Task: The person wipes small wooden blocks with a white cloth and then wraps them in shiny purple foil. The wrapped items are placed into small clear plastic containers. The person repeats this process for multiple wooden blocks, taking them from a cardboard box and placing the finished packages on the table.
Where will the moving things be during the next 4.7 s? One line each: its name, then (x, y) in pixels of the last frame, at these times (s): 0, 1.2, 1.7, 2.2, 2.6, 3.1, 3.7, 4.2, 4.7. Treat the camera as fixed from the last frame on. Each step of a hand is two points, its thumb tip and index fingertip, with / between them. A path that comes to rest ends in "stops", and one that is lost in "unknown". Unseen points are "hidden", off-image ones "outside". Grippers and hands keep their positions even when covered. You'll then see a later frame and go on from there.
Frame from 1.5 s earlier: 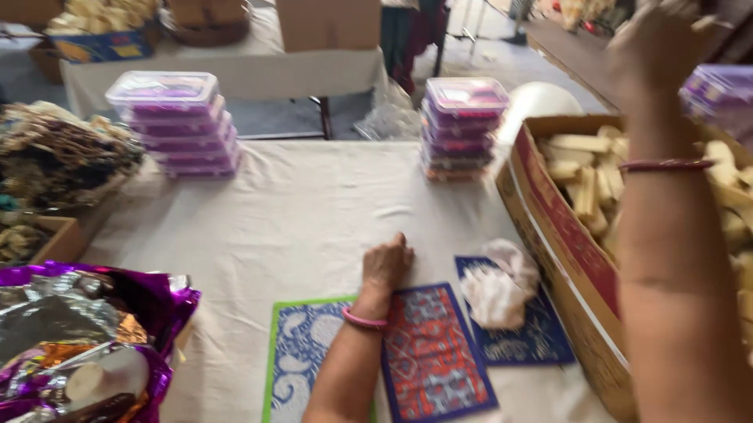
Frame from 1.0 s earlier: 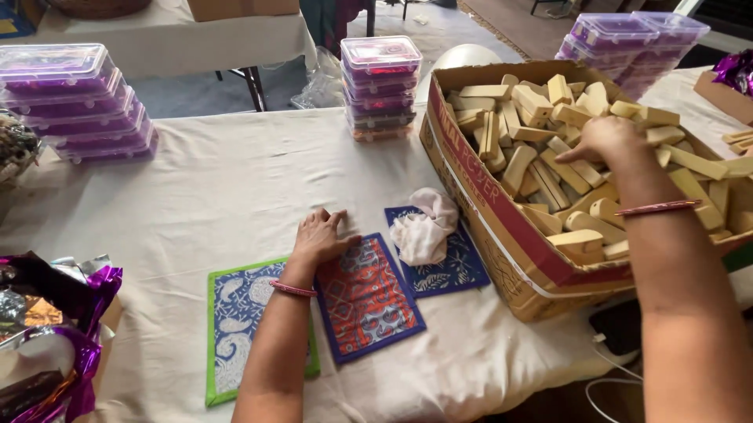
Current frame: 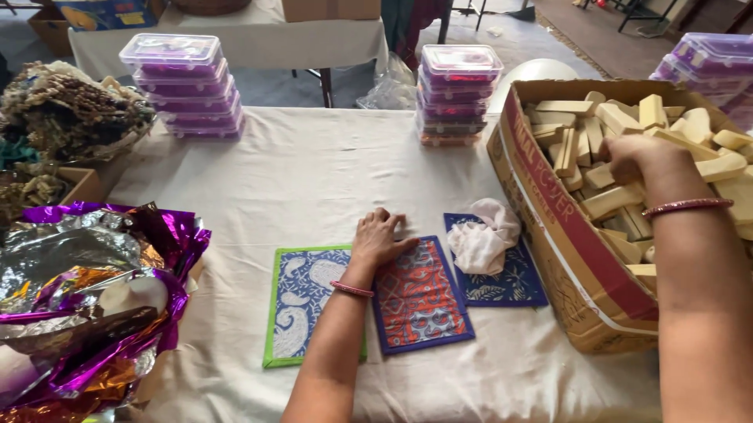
white cloth: (482, 239) (482, 239) (482, 239) (482, 239) (482, 239) (356, 231) (384, 241) (424, 234) (417, 240)
small wooden block: hidden (399, 242) (367, 259) (360, 248) (363, 236) hidden hidden (393, 258) (390, 271)
left hand: (419, 242)/(403, 217) (385, 233)/(382, 210) (365, 223)/(377, 217) (343, 225)/(357, 206) (355, 218)/(359, 202) (363, 226)/(381, 211) (386, 228)/(399, 215) (401, 238)/(394, 218) (406, 246)/(411, 233)
right hand: (615, 173)/(601, 154) (429, 201)/(437, 155) (559, 152)/(562, 141) (540, 134)/(560, 124) (455, 222)/(481, 190) (378, 248)/(376, 233) (397, 253)/(401, 234) (431, 226)/(431, 221) (426, 216)/(426, 219)

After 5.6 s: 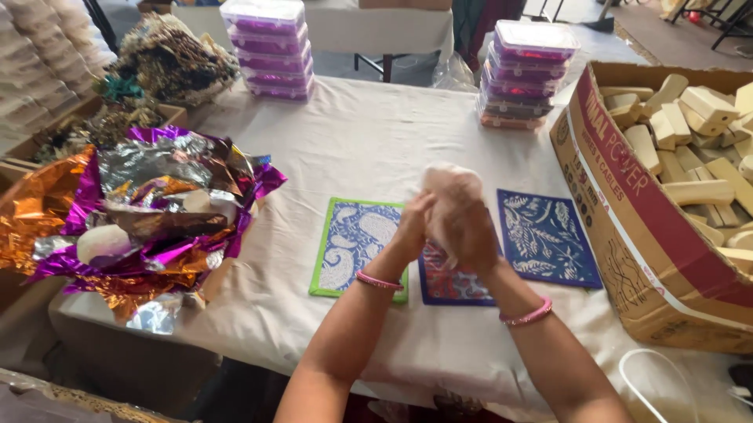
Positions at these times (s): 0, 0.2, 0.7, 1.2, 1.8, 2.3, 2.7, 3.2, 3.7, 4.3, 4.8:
white cloth: (451, 194) (463, 194) (441, 213) (455, 196) (474, 200) (490, 193) (439, 189) (434, 189) (428, 216) (468, 209) (446, 223)
small wooden block: hidden hidden hidden (393, 208) (393, 208) (393, 208) (393, 208) (393, 208) (404, 193) (448, 228) (399, 184)
small wooden block: hidden hidden hidden (439, 194) (449, 209) (454, 208) (439, 229) (434, 233) (430, 238) hidden hidden
left hand: (441, 195)/(449, 187) (459, 217)/(466, 209) (417, 198)/(411, 189) (440, 185)/(441, 175) (447, 190)/(454, 176) (458, 197)/(465, 185) (450, 197)/(458, 188) (446, 207)/(455, 195) (409, 196)/(402, 170) (453, 200)/(462, 192) (385, 170)/(394, 163)
right hand: (458, 203)/(461, 184) (444, 214)/(445, 192) (428, 219)/(436, 195) (451, 205)/(456, 193) (469, 194)/(480, 174) (498, 177)/(492, 184) (444, 198)/(450, 179) (423, 217)/(426, 188) (428, 215)/(433, 213) (473, 188)/(470, 184) (429, 231)/(444, 207)

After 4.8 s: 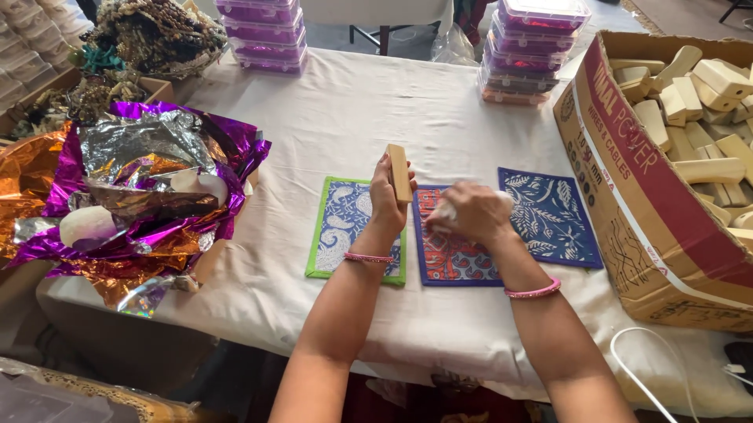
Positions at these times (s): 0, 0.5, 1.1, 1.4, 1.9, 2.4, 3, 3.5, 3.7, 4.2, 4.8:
white cloth: (447, 213) (469, 188) (440, 212) (425, 190) (487, 190) (458, 239) (487, 171) (459, 182) (475, 196) (451, 204) (455, 192)
small wooden block: (399, 173) (435, 192) (413, 182) (405, 167) (450, 201) (415, 183) (440, 207) (443, 223) (454, 197) (430, 189) (428, 195)
small wooden block: hidden (454, 172) (424, 189) (416, 165) (419, 172) (422, 179) (447, 208) (453, 224) (448, 214) (436, 188) (435, 193)
left hand: (384, 158)/(393, 151) (435, 174)/(438, 173) (422, 173)/(406, 149) (409, 166)/(421, 159) (456, 208)/(454, 184) (430, 186)/(413, 161) (434, 176)/(444, 185) (451, 188)/(451, 181) (462, 202)/(458, 177) (431, 204)/(429, 172) (439, 210)/(437, 180)
right hand: (429, 221)/(444, 197) (455, 187)/(468, 171) (423, 213)/(433, 182) (423, 203)/(428, 185) (498, 168)/(494, 157) (455, 192)/(452, 185) (479, 179)/(482, 167) (472, 172)/(469, 162) (483, 174)/(485, 166) (464, 209)/(456, 183) (450, 184)/(458, 181)

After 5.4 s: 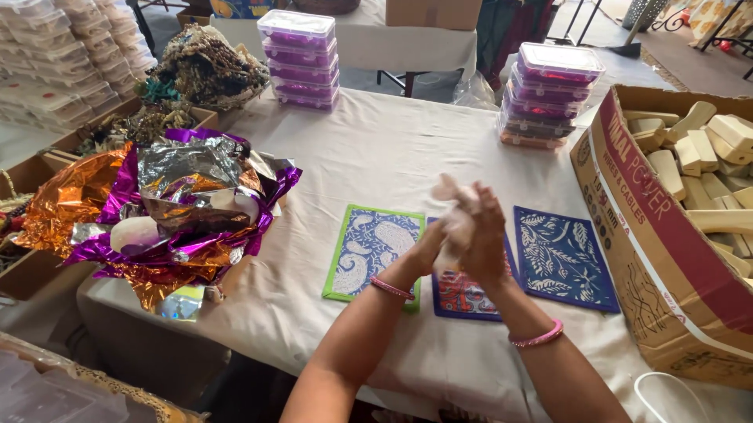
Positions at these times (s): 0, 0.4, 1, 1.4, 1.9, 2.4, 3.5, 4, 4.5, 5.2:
white cloth: (454, 214) (438, 207) (436, 235) (485, 209) (451, 218) (502, 201) (450, 214) (459, 232) (475, 232) (504, 206)
small wooden block: hidden hidden hidden (477, 239) (439, 204) (463, 231) hidden hidden (448, 222) (485, 229)
small wooden block: hidden hidden hidden hidden (446, 202) (469, 234) hidden hidden (450, 219) (489, 228)
left hand: (457, 206)/(477, 207) (428, 195)/(442, 183) (453, 210)/(462, 201) (479, 247)/(478, 224) (439, 194)/(443, 181) (466, 208)/(479, 203) (468, 212)/(478, 201) (473, 241)/(466, 223) (453, 237)/(441, 213) (486, 232)/(487, 212)
right hand: (451, 222)/(465, 193) (434, 237)/(447, 201) (451, 231)/(462, 204) (497, 203)/(509, 200) (450, 229)/(457, 212) (498, 202)/(520, 190) (435, 237)/(438, 210) (472, 220)/(475, 212) (478, 230)/(475, 214) (513, 205)/(515, 199)

